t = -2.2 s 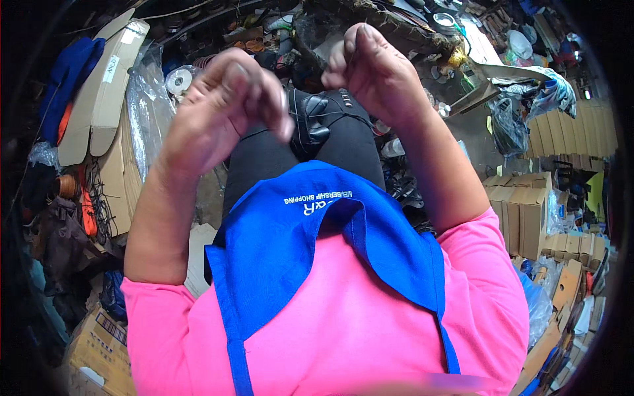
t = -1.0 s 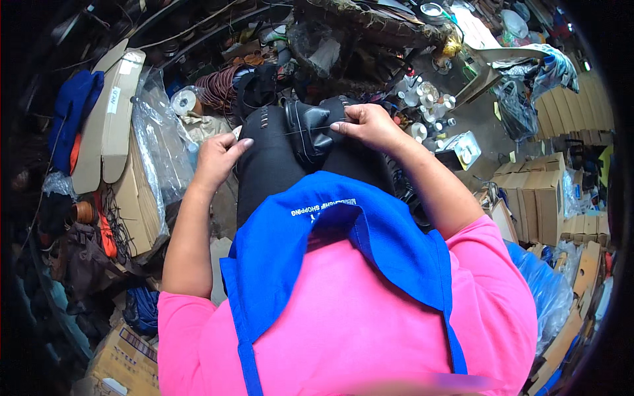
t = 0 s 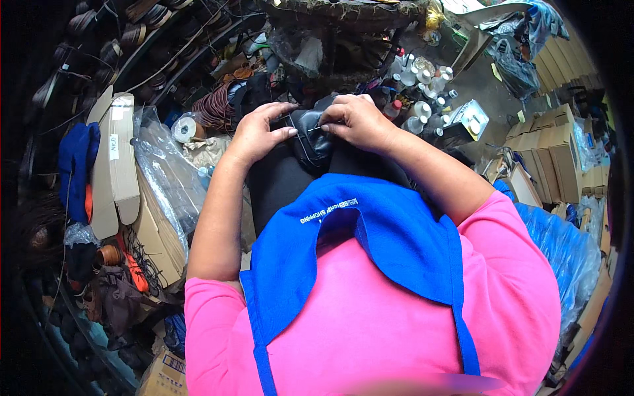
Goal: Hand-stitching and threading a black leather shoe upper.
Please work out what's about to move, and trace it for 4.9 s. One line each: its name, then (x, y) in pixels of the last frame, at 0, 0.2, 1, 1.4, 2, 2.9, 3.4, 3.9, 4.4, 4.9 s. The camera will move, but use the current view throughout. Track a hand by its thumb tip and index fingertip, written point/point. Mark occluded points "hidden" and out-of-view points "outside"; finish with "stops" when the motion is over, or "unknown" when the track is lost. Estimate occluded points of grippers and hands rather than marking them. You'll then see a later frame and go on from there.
dark stitching thread: (310, 131) (310, 131) (307, 136) (309, 139) (308, 142) (311, 140) (311, 140) (314, 126) (314, 126) (320, 122)
steel sewing needle: (316, 129) (316, 127) (310, 127) (310, 128) (296, 130) stops
left hand: (293, 132)/(291, 106) (292, 133)/(290, 106) (293, 132)/(292, 106) (297, 130)/(296, 108) (275, 139)/(283, 123) (284, 145)/(290, 133) (287, 142)/(291, 131) stops
right hand: (327, 127)/(326, 122) (326, 127)/(325, 120) (323, 127)/(318, 121) (323, 128)/(317, 123) (333, 132)/(315, 129) (329, 127)/(314, 122) (325, 129)/(312, 124) (332, 116)/(330, 107) (336, 129)/(331, 121) (341, 119)/(343, 112)

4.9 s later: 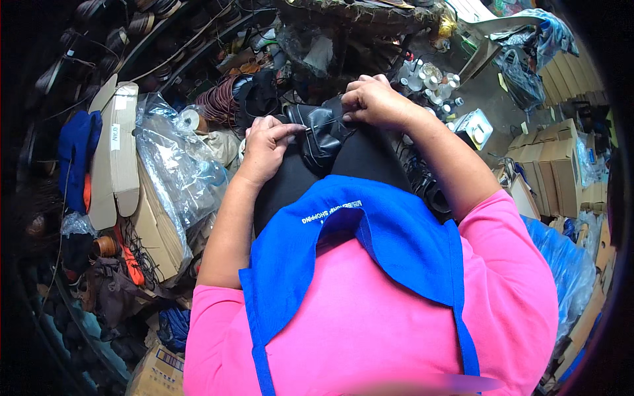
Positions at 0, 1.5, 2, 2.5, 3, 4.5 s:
dark stitching thread: (327, 123) (312, 126) (309, 129) (311, 133) (274, 144) (313, 129)
steel sewing needle: (307, 129) (303, 129) (298, 133) (296, 141) hidden hidden
left hand: (290, 139)/(301, 129) (301, 138)/(298, 126) (293, 137)/(291, 129) (271, 148)/(278, 146) (174, 133)/(184, 127) (262, 140)/(258, 142)
right hand: (348, 122)/(351, 115) (320, 130)/(318, 119) (330, 123)/(330, 117) (345, 122)/(342, 121) (317, 47)/(311, 57) (355, 113)/(365, 116)

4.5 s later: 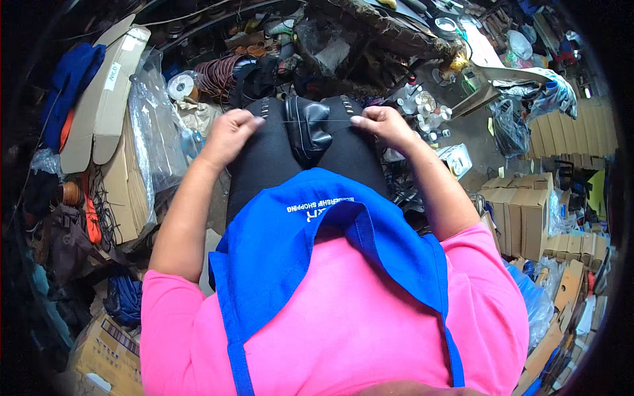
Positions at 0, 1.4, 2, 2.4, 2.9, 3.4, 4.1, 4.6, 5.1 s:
dark stitching thread: (309, 121) (328, 118) (324, 126) (319, 140) (317, 138) (318, 136) (317, 136) (312, 126) (330, 120)
steel sewing needle: hidden hidden hidden hidden hidden hidden hidden (319, 129) (348, 108)
steel sewing needle: hidden (327, 127) (327, 129) (316, 129) (305, 131) (308, 131) (308, 127) (302, 126) (300, 125)
left hand: (257, 119)/(252, 120) (305, 125)/(313, 102) (307, 125)/(313, 101) (304, 121)/(308, 99) (285, 135)/(292, 125) (292, 136)/(297, 130) (290, 134)/(299, 124) (299, 133)/(297, 124) (294, 130)/(291, 126)
right hand: (353, 117)/(360, 122) (342, 133)/(341, 126) (339, 133)/(335, 125) (326, 133)/(329, 125) (346, 135)/(328, 129) (348, 129)/(327, 125) (334, 132)/(324, 122) (321, 127)/(321, 121) (349, 108)/(354, 102)

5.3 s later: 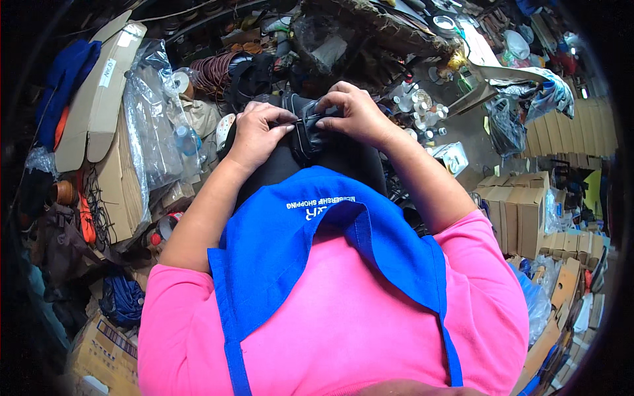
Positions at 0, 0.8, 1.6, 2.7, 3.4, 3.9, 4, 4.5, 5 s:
dark stitching thread: (311, 119) (305, 127) (306, 131) (285, 155) (296, 134) (324, 129) (328, 127) (316, 123) (313, 128)
steel sewing needle: (317, 122) (312, 121) hidden hidden hidden hidden (326, 138) (323, 127) (319, 128)
steel sewing needle: (298, 121) (299, 123) (277, 138) hidden hidden hidden hidden hidden hidden
left hand: (290, 128)/(292, 120) (290, 125)/(287, 119) (251, 142)/(261, 138) unknown
right hand: (323, 123)/(322, 108) (318, 122)/(328, 120) (356, 129)/(354, 126) (471, 131)/(472, 124) (334, 133)/(359, 139) (361, 125)/(343, 109) (345, 139)/(337, 132) (332, 132)/(331, 125) (332, 128)/(329, 121)

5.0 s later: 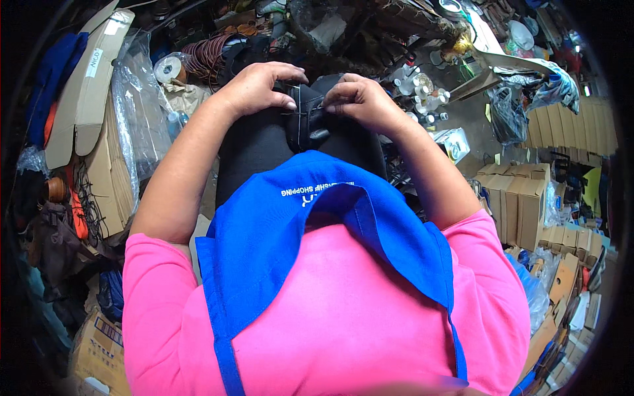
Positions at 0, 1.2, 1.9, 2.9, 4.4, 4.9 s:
black leather shoe: (306, 116) (289, 89) (288, 88) (286, 91) stops
dark stitching thread: (309, 109) hidden (228, 103) stops
flat metal blade: hidden hidden outside (360, 69) (295, 108) (295, 116)
left hand: (289, 104)/(304, 77) (322, 128)/(318, 127) (309, 132)/(305, 131) (301, 132)/(298, 133) (285, 134)/(289, 129) (286, 142)/(291, 137)
right hand: (329, 110)/(327, 102) (340, 97)/(341, 84) outside (375, 77)/(376, 75) (301, 116)/(308, 112) (300, 124)/(306, 118)

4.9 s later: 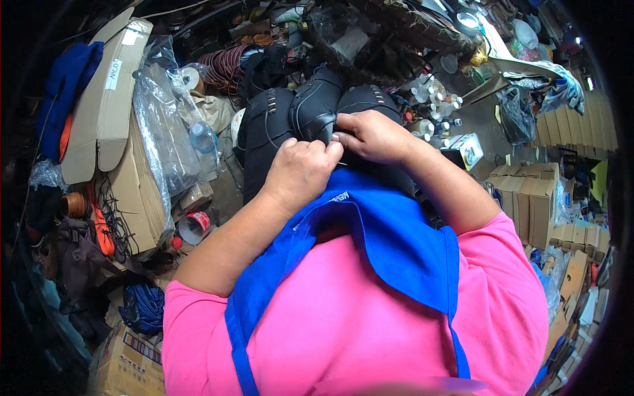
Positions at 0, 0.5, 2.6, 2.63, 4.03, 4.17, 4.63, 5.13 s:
black leather shoe: (316, 107) (315, 107) (318, 103) (319, 106) (343, 125) stops
dark stitching thread: (268, 123) (268, 123) (268, 123) (268, 123) (268, 123) (371, 118) (370, 118) (360, 119)
left hand: (323, 158)/(328, 153) (324, 155)/(327, 149) (333, 154)/(329, 153) (332, 155)/(329, 153) (334, 117)/(333, 111) (335, 118)/(337, 112) (335, 125)/(341, 113) (338, 122)/(342, 114)
right hand: (335, 140)/(339, 133) (337, 141)/(339, 132) (339, 128)/(344, 123) (346, 130)/(350, 125) (398, 132)/(398, 113) (381, 156)/(380, 138) (387, 115)/(381, 109) (374, 116)/(368, 109)

